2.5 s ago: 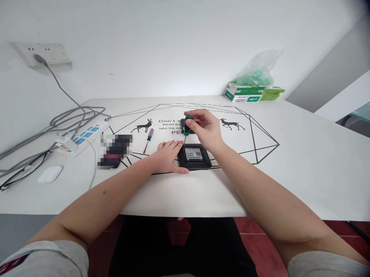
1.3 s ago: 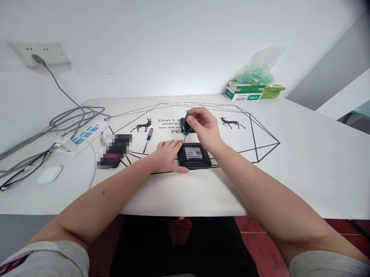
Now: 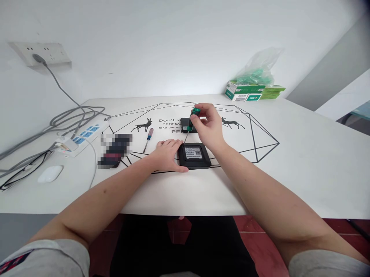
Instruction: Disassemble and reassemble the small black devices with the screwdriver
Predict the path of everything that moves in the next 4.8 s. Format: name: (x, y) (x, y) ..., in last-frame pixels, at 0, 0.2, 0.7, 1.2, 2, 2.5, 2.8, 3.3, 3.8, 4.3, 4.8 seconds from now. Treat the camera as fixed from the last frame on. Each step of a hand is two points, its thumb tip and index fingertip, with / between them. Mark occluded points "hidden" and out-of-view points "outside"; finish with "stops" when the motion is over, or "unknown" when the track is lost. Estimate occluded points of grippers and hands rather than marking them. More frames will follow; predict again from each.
green and black screwdriver: (191, 123) (190, 127) (182, 133) (186, 132) (183, 132) (185, 132) (182, 131) stops
small black square device: (194, 155) (190, 151) stops
left hand: (188, 170)/(184, 142) (185, 166)/(180, 140) (184, 162)/(179, 138) stops
right hand: (190, 117)/(193, 108) (189, 118)/(192, 110) (179, 131)/(178, 123) (181, 125)/(189, 121) (185, 121)/(184, 119) (181, 124)/(184, 121) (185, 123)/(180, 120) (179, 127)/(186, 122) (181, 126)/(178, 121) (183, 124)/(186, 121) (179, 132)/(180, 124)

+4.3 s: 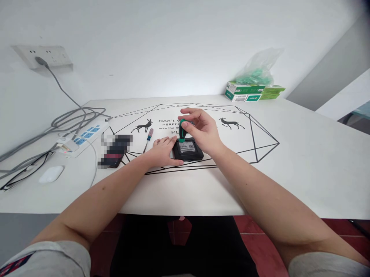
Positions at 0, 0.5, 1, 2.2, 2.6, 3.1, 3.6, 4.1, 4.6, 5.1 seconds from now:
green and black screwdriver: (183, 132) (181, 133) (187, 130) hidden hidden (208, 143) stops
small black square device: (187, 149) (188, 150) (188, 150) (187, 149) (184, 146) (176, 139) (168, 141) (170, 139) (170, 134) (170, 135)
right hand: (182, 124)/(185, 121) (178, 132)/(179, 125) (182, 125)/(186, 115) (182, 142)/(191, 143) (184, 133)/(187, 130) (166, 146)/(167, 125) (163, 153)/(161, 130) (166, 147)/(165, 133) (177, 137)/(170, 129) (179, 142)/(172, 131)

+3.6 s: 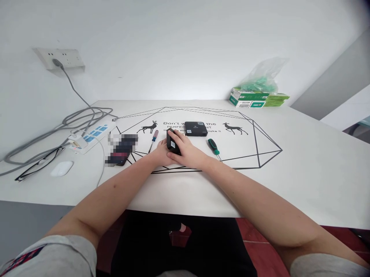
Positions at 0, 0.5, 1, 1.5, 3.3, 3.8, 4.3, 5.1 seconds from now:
small black square device: (173, 142) (174, 141) (175, 136) (175, 137) (175, 129) stops
right hand: (168, 154)/(167, 132) (171, 149)/(170, 135) (182, 139)/(176, 131) (183, 144)/(177, 134) (182, 138)/(183, 134) (182, 138)/(183, 132) (181, 141)/(183, 130) (183, 139)/(186, 130)

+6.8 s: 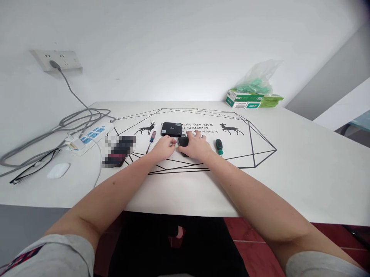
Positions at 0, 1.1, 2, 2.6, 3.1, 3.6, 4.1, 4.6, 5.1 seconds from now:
green and black screwdriver: (219, 147) (219, 149) (193, 126) (193, 130) (192, 129) (192, 130) (193, 130) (191, 131) (194, 131)
small black square device: (187, 144) (183, 151) (183, 154) stops
left hand: (172, 145)/(176, 144) (188, 166)/(188, 141) (186, 162)/(188, 148) (187, 159)/(188, 146) (185, 157)/(185, 145) (179, 146)/(179, 144) (177, 144)/(175, 146) (176, 142)/(173, 143) (185, 157)/(182, 146)
right hand: (179, 147)/(187, 134) (208, 142)/(213, 140) (189, 124)/(191, 112) (186, 125)/(190, 118) (195, 123)/(189, 116) (201, 121)/(190, 120) (193, 124)/(191, 116) (198, 122)/(189, 120) (192, 124)/(193, 116)

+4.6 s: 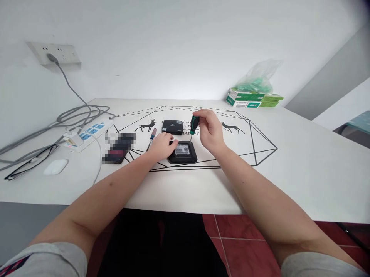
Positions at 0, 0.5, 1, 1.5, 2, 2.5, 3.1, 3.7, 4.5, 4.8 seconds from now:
green and black screwdriver: (194, 127) (197, 127) (194, 125) (197, 126) (194, 125) (197, 126) (196, 124) (199, 123) stops
left hand: (177, 139)/(174, 141) (186, 154)/(184, 143) (185, 151)/(184, 143) (185, 151)/(184, 143) (184, 166)/(183, 142) (184, 166)/(183, 142) (184, 166)/(182, 142) (185, 166)/(184, 143) (165, 135)/(170, 134) (177, 152)/(172, 144)
right hand: (201, 118)/(192, 116) (195, 120)/(196, 113) (198, 118)/(195, 114) (196, 120)/(196, 111) (198, 117)/(196, 113) (198, 121)/(196, 111) (190, 124)/(199, 112) (193, 122)/(203, 110) stops

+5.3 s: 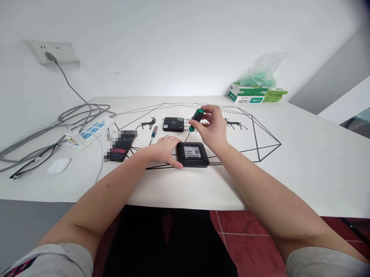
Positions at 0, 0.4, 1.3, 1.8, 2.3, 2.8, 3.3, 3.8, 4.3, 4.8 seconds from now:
green and black screwdriver: (195, 121) (194, 121) (189, 127) (193, 127) (189, 125) (191, 125) (192, 125) (191, 124) (192, 124) (194, 122)
right hand: (189, 121)/(199, 109) (187, 123)/(197, 110) (192, 121)/(189, 115) (190, 122)/(193, 113) (193, 120)/(191, 115) (194, 120)/(188, 112) (188, 124)/(197, 115) (196, 119)/(189, 114) (187, 125)/(194, 112) (189, 123)/(196, 110)

